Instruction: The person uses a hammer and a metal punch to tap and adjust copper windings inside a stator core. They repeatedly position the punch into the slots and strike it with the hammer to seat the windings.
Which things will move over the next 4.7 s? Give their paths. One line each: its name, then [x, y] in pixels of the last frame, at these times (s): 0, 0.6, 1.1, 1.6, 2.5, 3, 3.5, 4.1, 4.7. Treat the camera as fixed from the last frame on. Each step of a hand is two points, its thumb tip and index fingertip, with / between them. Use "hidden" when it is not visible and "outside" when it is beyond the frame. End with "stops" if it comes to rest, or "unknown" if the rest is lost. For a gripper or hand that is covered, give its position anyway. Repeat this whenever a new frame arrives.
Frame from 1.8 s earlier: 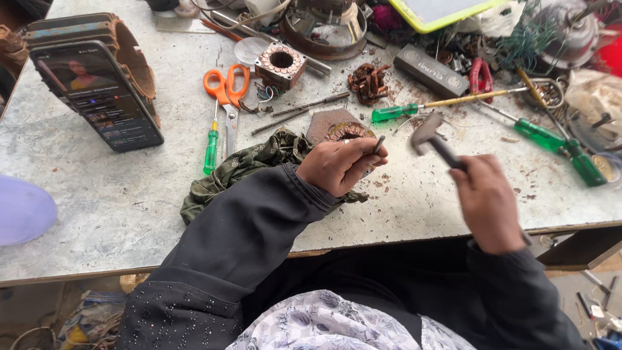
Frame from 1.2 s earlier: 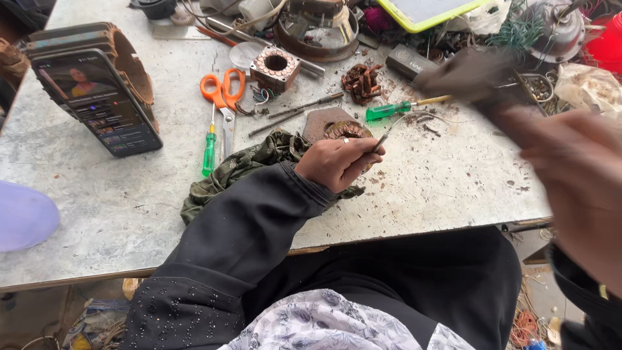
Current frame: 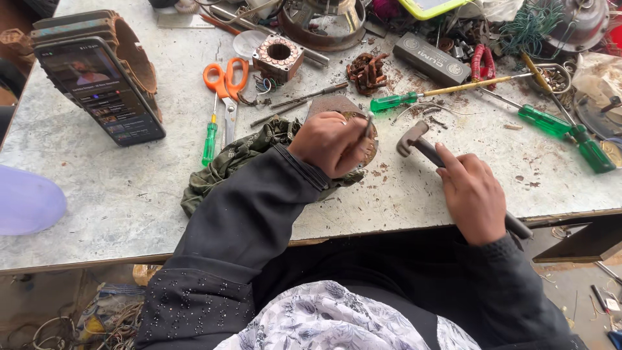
claw hammer with dark handle: [449, 171] [455, 161] [455, 161] [449, 158] [505, 58] [433, 108] [485, 89] [432, 140] [440, 136]
thin metal punch: [367, 130] [341, 94] [345, 95] [345, 103] [347, 109] [343, 111] [342, 108] [346, 111] [351, 132]
round stator core with copper windings: [354, 139] [354, 139] [336, 115] [336, 120] [336, 120] [336, 120] [336, 120] [336, 120] [339, 106]
left hand: [365, 138]/[361, 135] [343, 103]/[345, 97] [341, 108]/[345, 101] [344, 116]/[346, 113] [345, 121]/[342, 118] [346, 120]/[341, 115] [346, 117]/[342, 115] [353, 121]/[361, 106] [361, 135]/[358, 122]
right hand: [439, 173]/[438, 146] [362, 153]/[369, 102] [348, 154]/[350, 122] [442, 158]/[451, 146] [444, 128]/[422, 77] [444, 127]/[428, 100] [489, 118]/[471, 73] [409, 144]/[403, 114] [350, 158]/[347, 131]

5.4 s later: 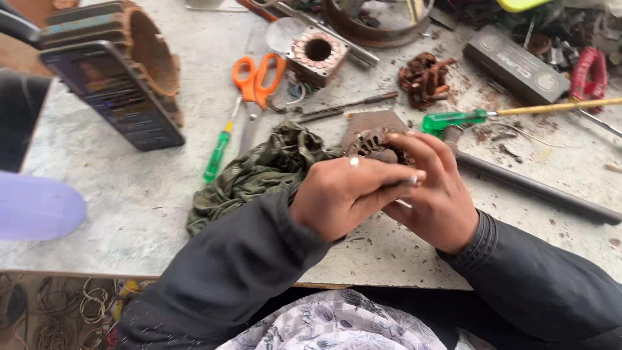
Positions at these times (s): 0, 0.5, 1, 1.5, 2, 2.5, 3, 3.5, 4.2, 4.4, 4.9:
thin metal punch: [394, 185] [374, 173] [348, 142] [363, 160] [366, 168] [374, 179] [370, 165] [307, 130] [330, 122] [329, 120] [335, 127]
round stator core with copper windings: [381, 156] [363, 162] [375, 173] [370, 161] [371, 161] [371, 157] [378, 159] [390, 154] [402, 127] [389, 141] [378, 165]
left hand: [404, 194]/[411, 175] [389, 187]/[395, 164] [354, 153]/[373, 135] [368, 164]/[382, 155] [371, 172]/[386, 166] [376, 182]/[390, 175] [376, 173]/[391, 171] [321, 135]/[342, 131] [349, 124]/[351, 113] [344, 111]/[354, 113] [362, 132]/[351, 119]
right hand: [382, 207]/[384, 179] [369, 201]/[382, 180] [372, 202]/[375, 177] [373, 200]/[372, 170] [376, 201]/[372, 160] [375, 197]/[374, 160] [373, 183]/[386, 165] [401, 188]/[402, 160] [408, 159]/[420, 137] [383, 178]/[404, 157] [369, 196]/[388, 145]

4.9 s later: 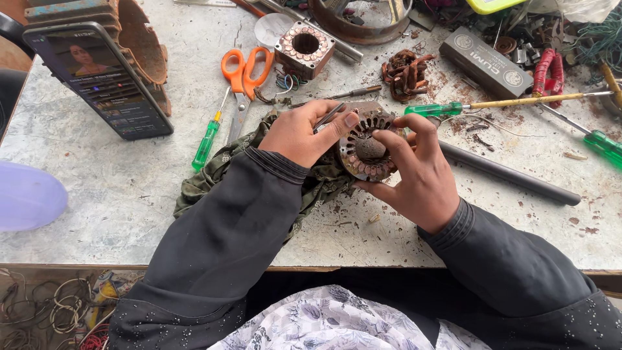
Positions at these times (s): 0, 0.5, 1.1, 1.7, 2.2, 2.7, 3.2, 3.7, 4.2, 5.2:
claw hammer with dark handle: [494, 169] [494, 169] [494, 169] [494, 169] [503, 170] [535, 176] [518, 144] [459, 132] [516, 121] [476, 131]
thin metal punch: [328, 118] [339, 112] [346, 112] [356, 124] [359, 106] [362, 104] [356, 101] [352, 91] [352, 99] [347, 96]
round stator core with copper windings: [370, 148] [370, 135] [372, 125] [365, 137] stops
left hand: [353, 120]/[341, 111] [356, 112]/[358, 99] [345, 119]/[359, 115] [359, 127]/[376, 113] [361, 112]/[380, 103] [363, 110]/[378, 105] [351, 108]/[367, 106] [349, 105]/[363, 105] [348, 104]/[362, 96] [338, 103]/[354, 104]
right hand: [360, 185]/[378, 134] [357, 170]/[379, 124] [359, 163]/[373, 130] [469, 169]/[494, 138] [499, 175]/[506, 161] [516, 198]/[569, 127] [491, 165]/[528, 98] [448, 166]/[447, 99] [496, 159]/[503, 97] [470, 148]/[455, 96]

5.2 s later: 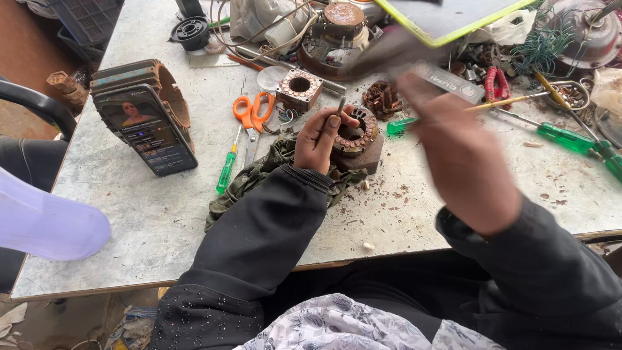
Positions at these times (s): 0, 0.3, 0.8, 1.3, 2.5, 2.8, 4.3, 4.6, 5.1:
claw hammer with dark handle: [428, 107] [484, 81] [405, 117] [455, 169] [451, 163] [498, 137] [452, 184] [450, 182] [447, 188]
thin metal punch: [339, 113] [338, 109] [336, 108] [336, 113] [349, 117] [347, 120] [339, 104] [345, 100] [371, 119]
left hand: [333, 118]/[345, 118] [334, 119]/[345, 119] [334, 116]/[346, 113] [336, 119]/[345, 109] [349, 127]/[357, 119] [348, 129]/[356, 123] [340, 113]/[347, 119] [343, 112]/[351, 120] [362, 131]/[358, 128]
right hand: [427, 119]/[409, 84] [448, 98]/[450, 38] [401, 140]/[389, 95] [444, 170]/[454, 137] [444, 169]/[448, 134] [482, 149]/[492, 100] [444, 184]/[440, 155] [443, 186]/[438, 155] [434, 187]/[427, 159]

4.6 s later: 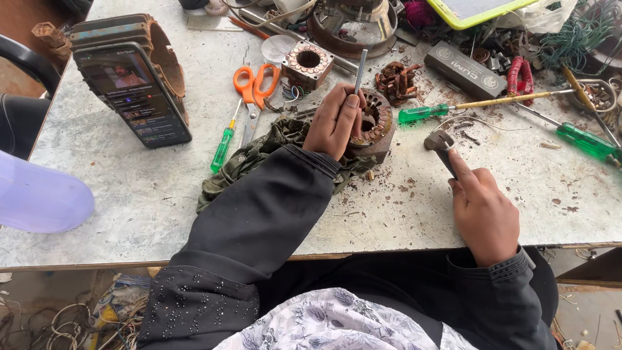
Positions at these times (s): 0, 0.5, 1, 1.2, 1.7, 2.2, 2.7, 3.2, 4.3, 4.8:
claw hammer with dark handle: [463, 182] [459, 189] [456, 188] [456, 186] [461, 189] [461, 188] [460, 188] [465, 188] [536, 97] [470, 168]
thin metal punch: [358, 83] [385, 106] [385, 125] [385, 127] [370, 102] [361, 106] [364, 104] [367, 109] [371, 120] [329, 78]
left hand: [355, 97]/[363, 105] [373, 119]/[370, 115] [377, 137]/[372, 132] [376, 136]/[371, 132] [361, 112]/[362, 113] [357, 116]/[369, 115] [361, 120]/[368, 118] [364, 124]/[369, 124] [362, 134]/[368, 130] [332, 96]/[342, 96]
right hand: [454, 184]/[453, 151] [445, 186]/[441, 154] [446, 188]/[442, 157] [447, 187]/[443, 157] [448, 186]/[443, 155] [448, 186]/[443, 154] [449, 187]/[445, 156] [449, 188]/[451, 155] [487, 180]/[483, 134] [458, 165]/[451, 138]

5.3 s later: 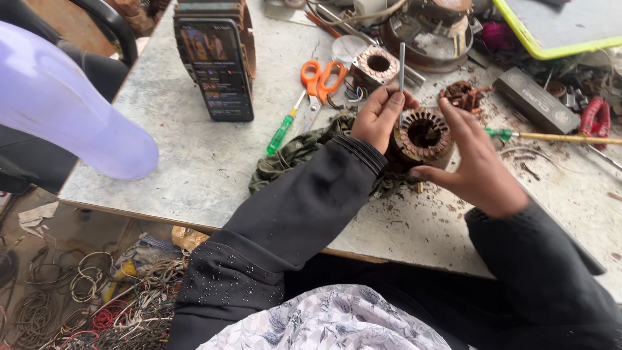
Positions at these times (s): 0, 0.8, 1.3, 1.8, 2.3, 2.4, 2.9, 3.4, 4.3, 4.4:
claw hammer with dark handle: [530, 204] [530, 204] [539, 197] [537, 190] [594, 201] [615, 206] [616, 211] outside outside outside
thin metal punch: [401, 78] [426, 89] [475, 131] [466, 122] [458, 121] [475, 122] [494, 133] [490, 131] stops
round stator core with copper windings: [423, 134] [442, 142] [474, 143] stops
left hand: [399, 94]/[409, 98] [423, 108]/[432, 109] [462, 147]/[471, 141] [456, 137]/[465, 131] [454, 131]/[463, 126] [469, 135]/[477, 128] [485, 139]/[492, 128] [479, 139]/[488, 128] [477, 136]/[480, 125] [478, 137]/[481, 125]
right hand: [413, 179]/[445, 99] [412, 178]/[472, 106] [504, 199]/[529, 168] [525, 196]/[550, 167] [578, 207]/[621, 189] [595, 214]/outside [591, 215]/[620, 197] outside outside [575, 201]/[586, 185]

